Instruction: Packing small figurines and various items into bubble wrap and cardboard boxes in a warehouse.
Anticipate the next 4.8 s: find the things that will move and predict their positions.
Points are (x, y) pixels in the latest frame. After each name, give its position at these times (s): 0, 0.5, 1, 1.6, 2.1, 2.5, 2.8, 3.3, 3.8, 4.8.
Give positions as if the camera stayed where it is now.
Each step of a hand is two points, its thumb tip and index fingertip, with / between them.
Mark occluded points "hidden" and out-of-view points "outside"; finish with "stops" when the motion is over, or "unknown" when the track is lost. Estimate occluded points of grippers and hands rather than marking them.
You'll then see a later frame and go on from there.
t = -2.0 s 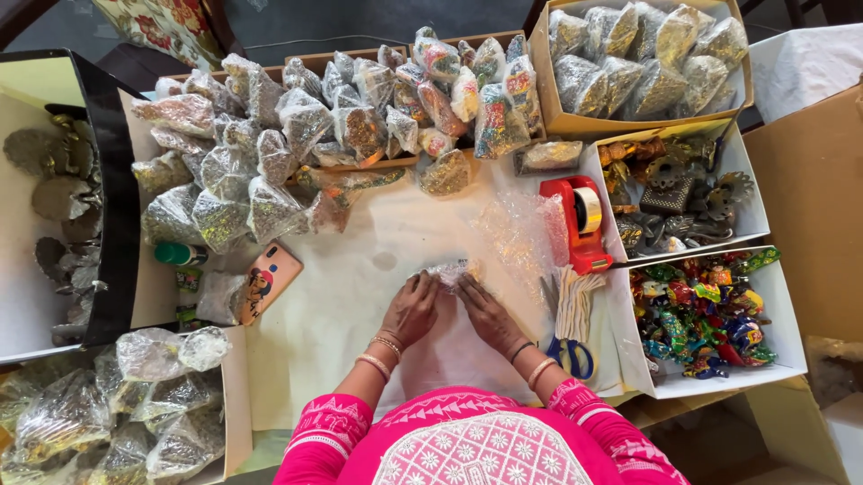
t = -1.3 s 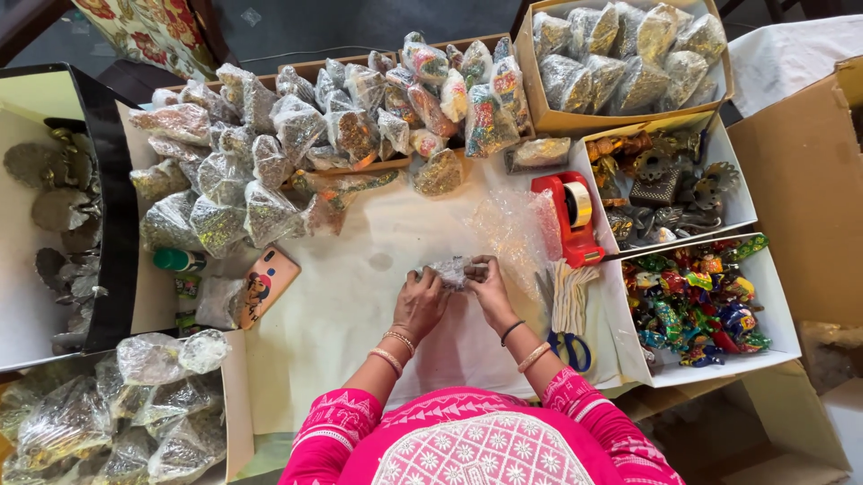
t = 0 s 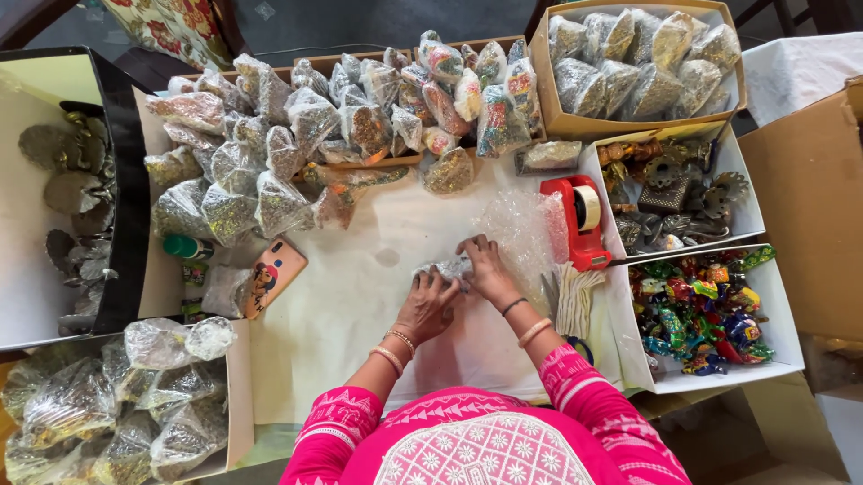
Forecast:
right hand: (467, 277)/(461, 255) (471, 269)/(464, 256) (474, 265)/(478, 262) (462, 266)/(461, 256) (465, 268)/(460, 265) (462, 271)/(466, 264) (464, 268)/(462, 251) (469, 266)/(460, 260) (463, 269)/(459, 261) (481, 272)/(466, 266)

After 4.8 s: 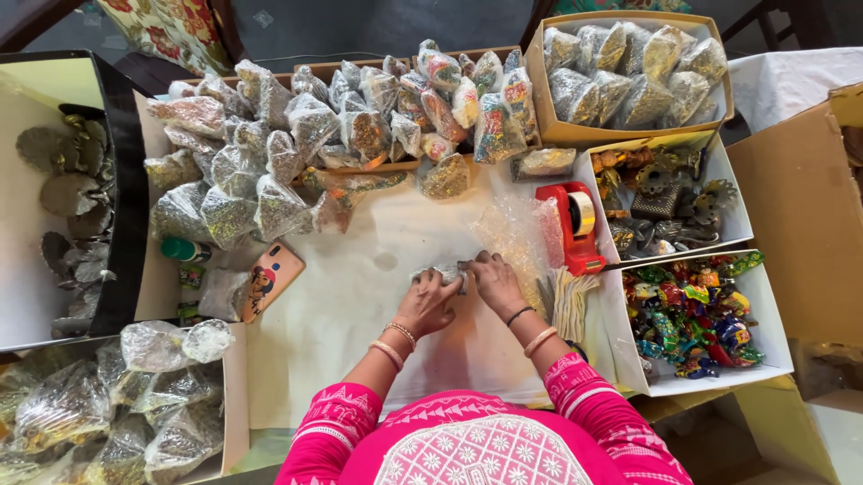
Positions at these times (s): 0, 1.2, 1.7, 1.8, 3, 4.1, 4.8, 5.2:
small bubble-wrapped figurine: (445, 275) (442, 275) (446, 272) (446, 272) (443, 261) (425, 278) (400, 277) (354, 219)
left hand: (446, 310)/(459, 276) (445, 318)/(459, 280) (450, 316)/(462, 283) (446, 316)/(458, 285) (407, 279)/(391, 250) (410, 255)/(418, 243) (393, 289)/(394, 275) (356, 233)/(348, 218)
right hand: (479, 272)/(464, 266) (463, 267)/(469, 255) (464, 276)/(467, 261) (461, 276)/(467, 256) (461, 265)/(454, 259) (440, 294)/(429, 283) (444, 284)/(440, 275) (465, 298)/(459, 276)

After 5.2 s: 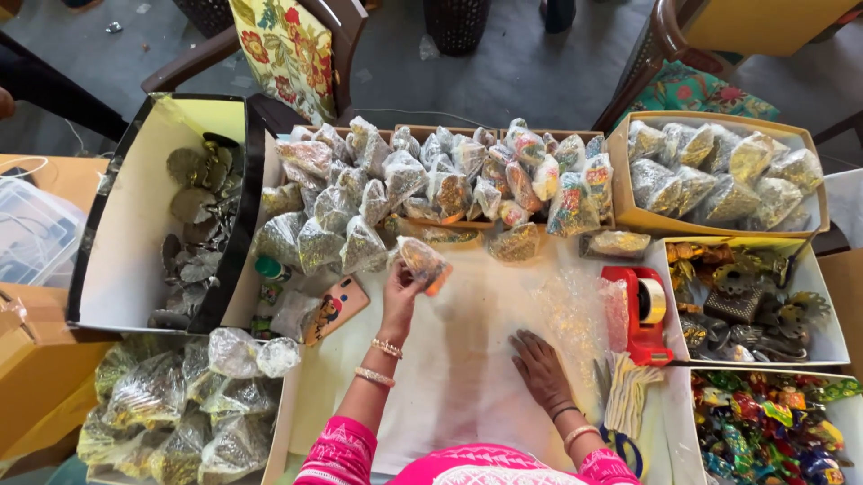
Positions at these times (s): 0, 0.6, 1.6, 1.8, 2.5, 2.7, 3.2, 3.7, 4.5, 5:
small bubble-wrapped figurine: (423, 264) (409, 202) (401, 210) (405, 209) (403, 219) stops
left hand: (425, 277)/(419, 262) (403, 221)/(403, 205) (399, 223)/(387, 204) (404, 212)/(393, 198) (478, 376)/(480, 343) (457, 387)/(456, 349) (452, 385)/(444, 345) (448, 381)/(443, 343) (426, 377)/(418, 337) (413, 368)/(405, 329)
right hand: (515, 359)/(512, 336) (515, 356)/(513, 335) (515, 355)/(511, 334) (514, 355)/(512, 334) (516, 357)/(514, 336) (515, 358)/(513, 338) (522, 372)/(520, 351) (577, 473)/(574, 457) outside outside

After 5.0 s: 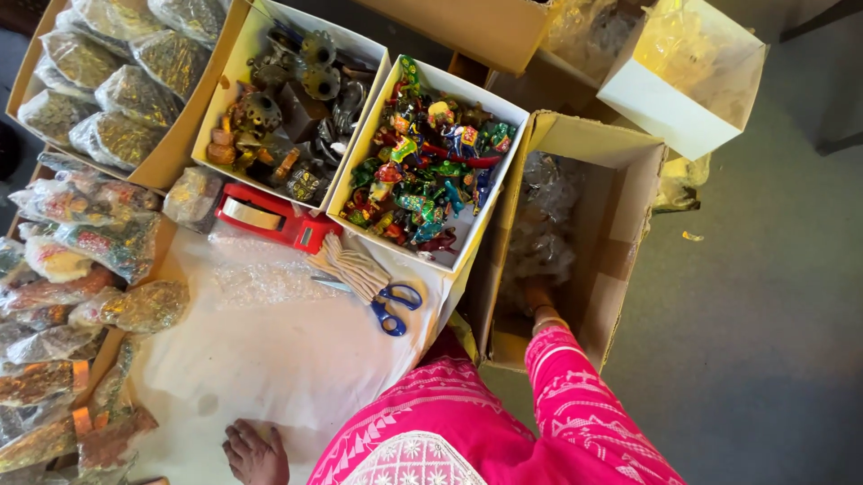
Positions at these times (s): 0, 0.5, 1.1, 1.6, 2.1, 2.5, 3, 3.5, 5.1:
left hand: (275, 424)/(234, 417) (274, 435)/(233, 426) (275, 436)/(234, 425) (277, 443)/(235, 433) (274, 442)/(232, 432) (275, 448)/(232, 440) (275, 452)/(237, 442) (280, 449)/(244, 438) (297, 439)/(265, 434)
right hand: (517, 308)/(528, 287) (541, 270)/(553, 265) (511, 288)/(526, 271) (534, 264)/(565, 260) (505, 350)/(511, 342) (558, 252)/(574, 244) (553, 256)/(559, 262) (507, 320)/(519, 311) (583, 306)/(576, 303)

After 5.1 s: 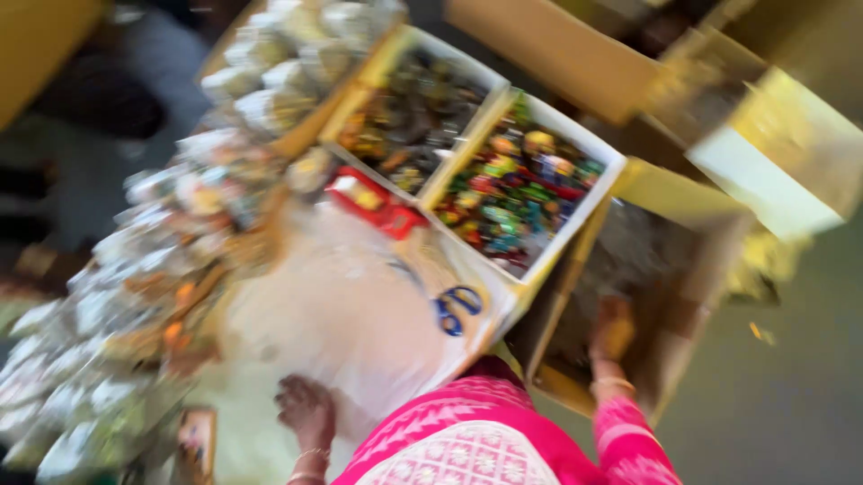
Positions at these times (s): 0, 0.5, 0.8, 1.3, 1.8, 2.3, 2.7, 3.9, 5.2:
brown cardboard box of plastic scraps: (634, 290) (634, 290) (634, 290) (634, 290) (634, 290) (634, 290) (634, 290) (634, 290) (649, 266)
bundle of cream strings: (431, 263) (431, 263) (431, 263) (457, 157) (332, 221) (325, 197) (329, 184) (322, 169) (332, 183)
left hand: (318, 385)/(289, 375) (357, 382)/(337, 357) (327, 390)/(300, 372) (322, 398)/(285, 393) (314, 392)/(284, 390) (218, 294)/(204, 287) (225, 282)/(196, 271) (288, 296)/(255, 283) (264, 310)/(243, 304)

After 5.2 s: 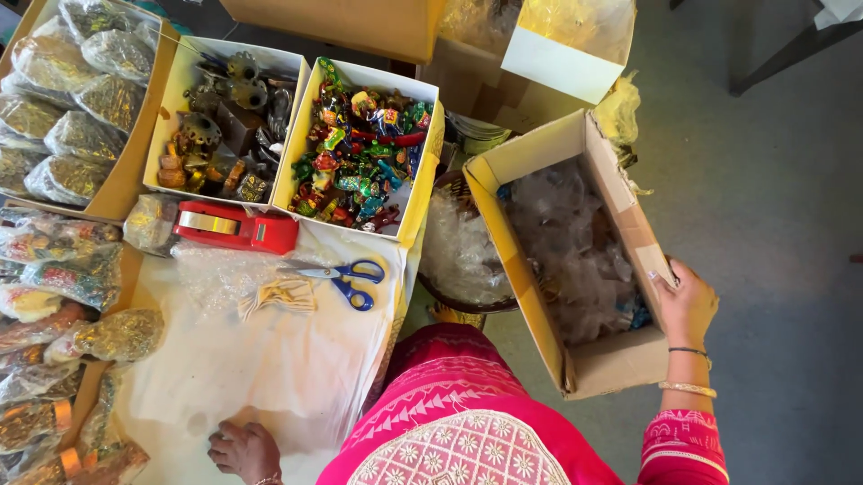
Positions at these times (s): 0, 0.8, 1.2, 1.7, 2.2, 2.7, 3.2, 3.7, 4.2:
brown cardboard box of plastic scraps: (573, 256) (556, 201) (566, 197) (564, 191) (548, 204) (555, 214) stops
clear piece of bubble wrap: hidden hidden hidden hidden hidden hidden (468, 279) (483, 285) (482, 307)
left hand: (249, 423)/(226, 426) (255, 428)/(228, 424) (259, 431)/(228, 427) (260, 430)/(228, 425) (256, 435)/(224, 430) (258, 440)/(226, 434) (258, 446)/(224, 440) (277, 419)/(270, 412) (458, 342)/(448, 300)
right hand: (652, 273)/(667, 258) (622, 187)/(629, 170) (597, 172)/(624, 152) (522, 214)/(530, 204) (489, 219)/(496, 204) (440, 298)/(442, 282) (484, 263)/(485, 254) (504, 264)/(508, 248) (489, 299)/(492, 282)

